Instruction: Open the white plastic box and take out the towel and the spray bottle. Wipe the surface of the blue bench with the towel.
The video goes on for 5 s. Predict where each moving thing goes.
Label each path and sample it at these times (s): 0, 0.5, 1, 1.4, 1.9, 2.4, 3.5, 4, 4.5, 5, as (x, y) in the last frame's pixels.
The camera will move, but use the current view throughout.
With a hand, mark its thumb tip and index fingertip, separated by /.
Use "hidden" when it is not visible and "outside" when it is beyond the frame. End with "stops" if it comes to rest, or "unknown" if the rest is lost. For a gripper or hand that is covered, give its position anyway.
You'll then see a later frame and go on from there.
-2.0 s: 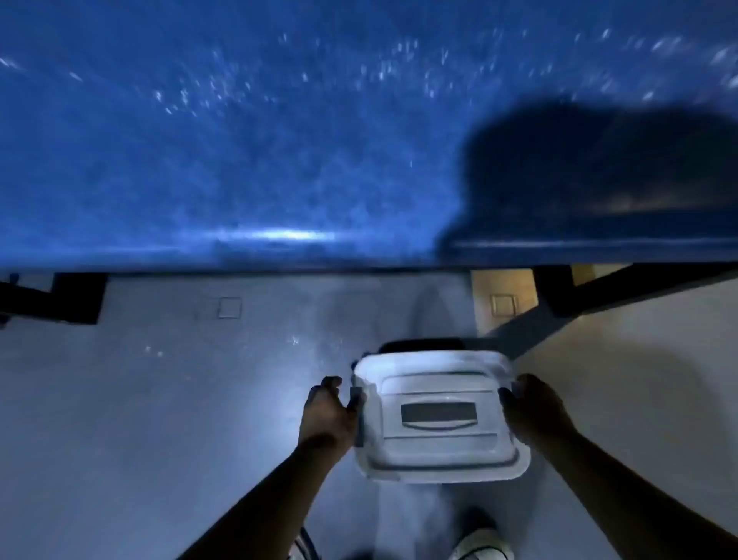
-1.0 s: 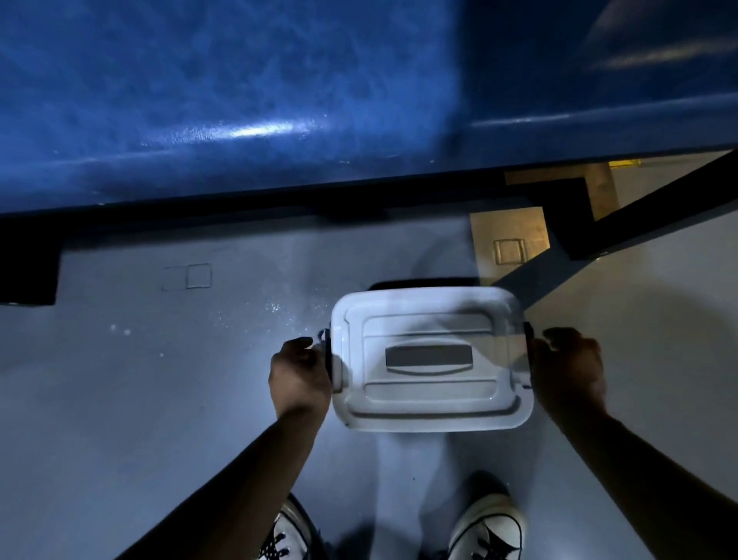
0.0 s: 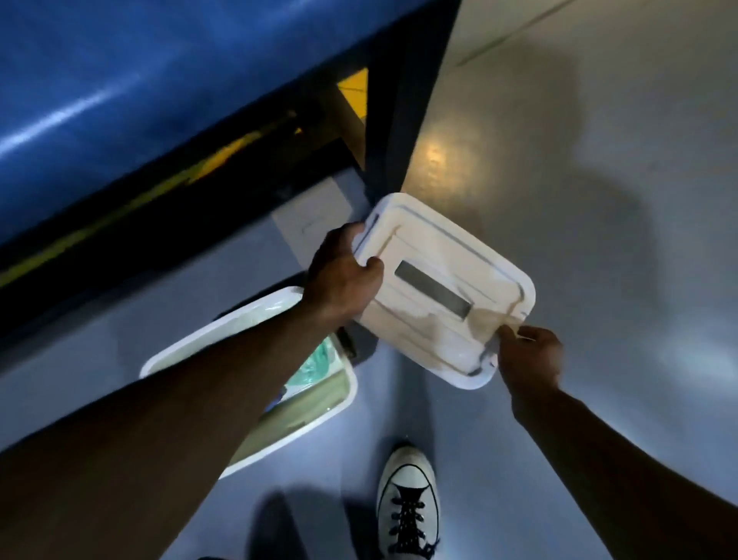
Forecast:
white plastic lid with grey handle: (438, 291) (445, 305) (438, 304) (438, 304) (438, 304) (438, 304) (438, 304) (442, 304) (455, 301) (383, 306)
blue-purple towel: (274, 400) (274, 400) (274, 400) (274, 400) (236, 401) (170, 495) (340, 453) stops
green translucent spray bottle: (311, 367) (311, 367) (311, 367) (311, 367) (301, 361) (320, 383) (390, 426) stops
left hand: (376, 260)/(366, 229) (397, 274)/(390, 253) (281, 323)/(278, 310) (217, 408)/(210, 384) (233, 354)/(245, 342) (143, 520)/(153, 485) (349, 399)/(357, 378) (395, 300)/(374, 273) (393, 296)/(377, 273) (277, 323)/(261, 310)
right hand: (500, 332)/(506, 331) (490, 352)/(503, 345) (383, 347)/(379, 327) (281, 373)/(274, 343) (292, 395)/(283, 346) (272, 457)/(294, 375) (449, 443)/(457, 422) (481, 344)/(488, 347) (501, 351)/(503, 352) (468, 332)/(485, 317)

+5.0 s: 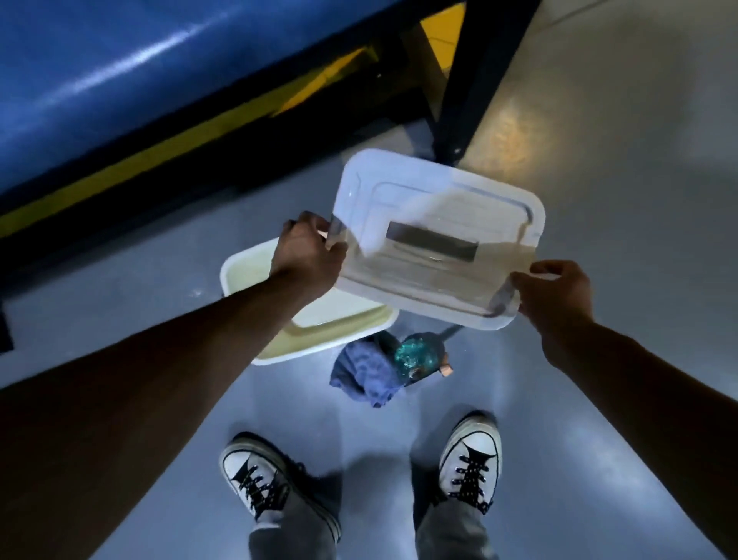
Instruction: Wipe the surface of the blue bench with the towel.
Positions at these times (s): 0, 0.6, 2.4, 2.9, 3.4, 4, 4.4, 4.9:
white plastic lid with grey handle: (434, 240) (312, 288) (336, 284) stops
blue-purple towel: (366, 371) (366, 371) outside outside outside outside outside outside
left hand: (340, 238)/(327, 227) (238, 323)/(228, 323) outside outside outside outside outside outside
right hand: (509, 276)/(528, 267) (378, 291)/(391, 273) outside/(6, 371) outside outside outside outside outside

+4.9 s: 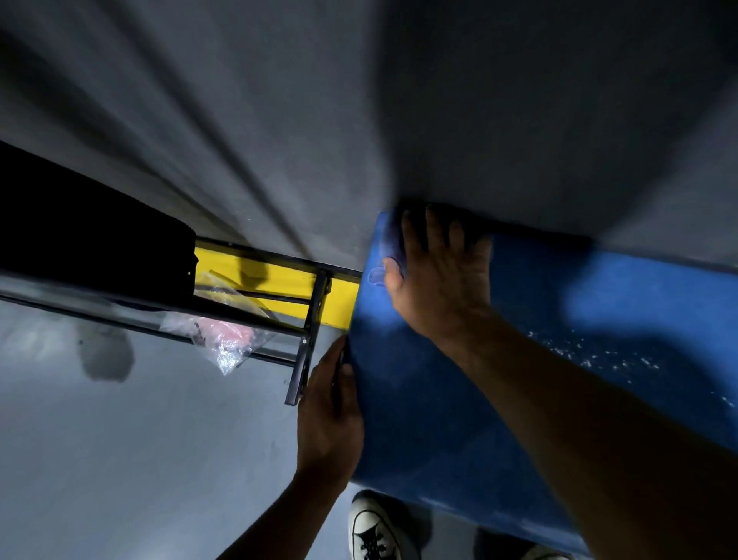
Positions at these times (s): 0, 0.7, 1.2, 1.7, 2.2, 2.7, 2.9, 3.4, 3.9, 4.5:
blue-purple towel: (424, 248) (515, 445) (502, 412) (534, 272) (625, 439) (651, 437) (645, 350) (697, 379) outside outside
left hand: (342, 360)/(353, 331) (359, 369)/(355, 329) (421, 381)/(414, 332) (421, 380)/(418, 335) (456, 393)/(441, 340) (555, 407)/(549, 356) (555, 409)/(549, 355) (570, 414)/(550, 356) (650, 441)/(631, 383) (687, 445)/(673, 388)
right hand: (390, 266)/(415, 214) (474, 475)/(490, 421) (474, 453)/(451, 408) (503, 297)/(497, 256) (581, 486)/(574, 425) (632, 489)/(602, 422) (623, 385)/(595, 340) (671, 401)/(665, 351) outside/(728, 521) outside

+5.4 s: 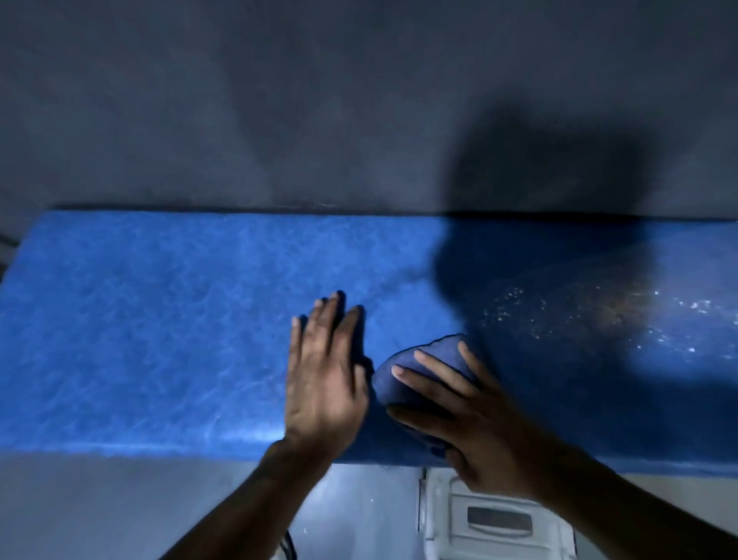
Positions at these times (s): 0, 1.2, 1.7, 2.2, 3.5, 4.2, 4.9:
blue-purple towel: (424, 381) (523, 373) (524, 365) (517, 237) (635, 244) (730, 391) outside
left hand: (353, 363)/(352, 310) (372, 363)/(364, 315) (455, 367)/(444, 324) (457, 369)/(444, 322) (551, 372)/(522, 320) (563, 374)/(527, 322) (657, 384)/(621, 331)
right hand: (453, 445)/(392, 406) (479, 414)/(479, 369) (530, 418)/(490, 367) (494, 266)/(485, 228) (619, 279)/(594, 237) (724, 457)/(689, 395) (714, 280)/(696, 234)

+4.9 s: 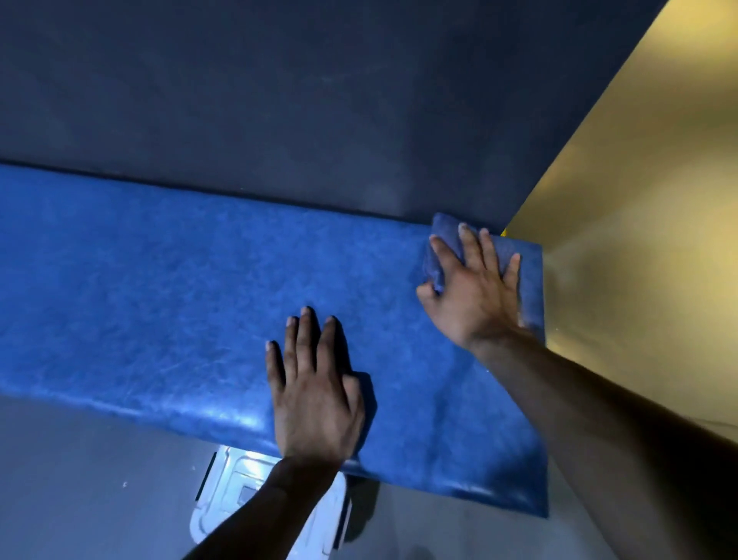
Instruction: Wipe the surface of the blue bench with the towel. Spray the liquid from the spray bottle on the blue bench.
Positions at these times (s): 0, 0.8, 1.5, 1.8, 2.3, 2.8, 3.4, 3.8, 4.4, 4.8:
blue-purple towel: (473, 261) (514, 405) (328, 229) (342, 223) (511, 271) (517, 446) (379, 553) (269, 529) (268, 504) (268, 504)
left hand: (343, 377)/(325, 321) (341, 375)/(322, 322) (356, 388)/(329, 320) (354, 388)/(329, 320) (348, 382)/(326, 324) (345, 375)/(326, 324) outside/(327, 529) outside/(244, 545) outside/(248, 554) outside
right hand: (431, 285)/(438, 239) (485, 445)/(498, 386) (300, 267)/(294, 228) (322, 252)/(328, 230) (482, 302)/(498, 264) (462, 477)/(490, 433) (369, 530)/(396, 499) (273, 523)/(277, 544) outside outside

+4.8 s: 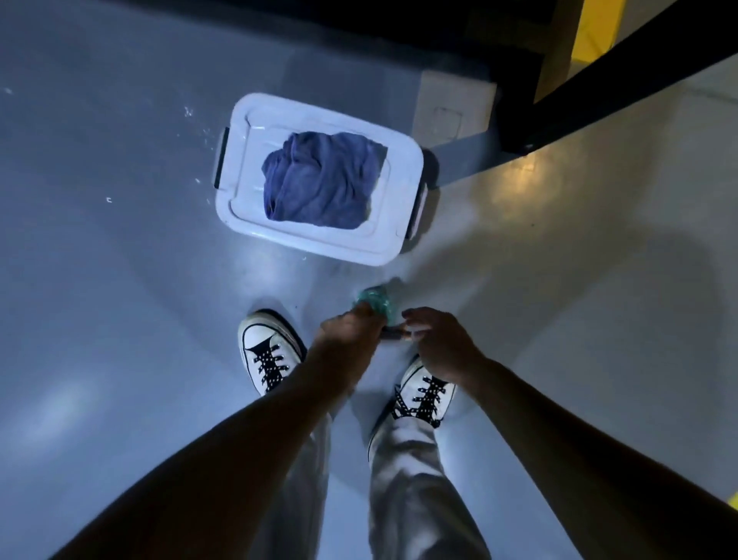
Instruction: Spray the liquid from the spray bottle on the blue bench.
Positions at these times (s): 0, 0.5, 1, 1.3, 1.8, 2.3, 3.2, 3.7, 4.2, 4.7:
green translucent spray bottle: (375, 309) (336, 342) hidden hidden hidden hidden hidden hidden hidden hidden

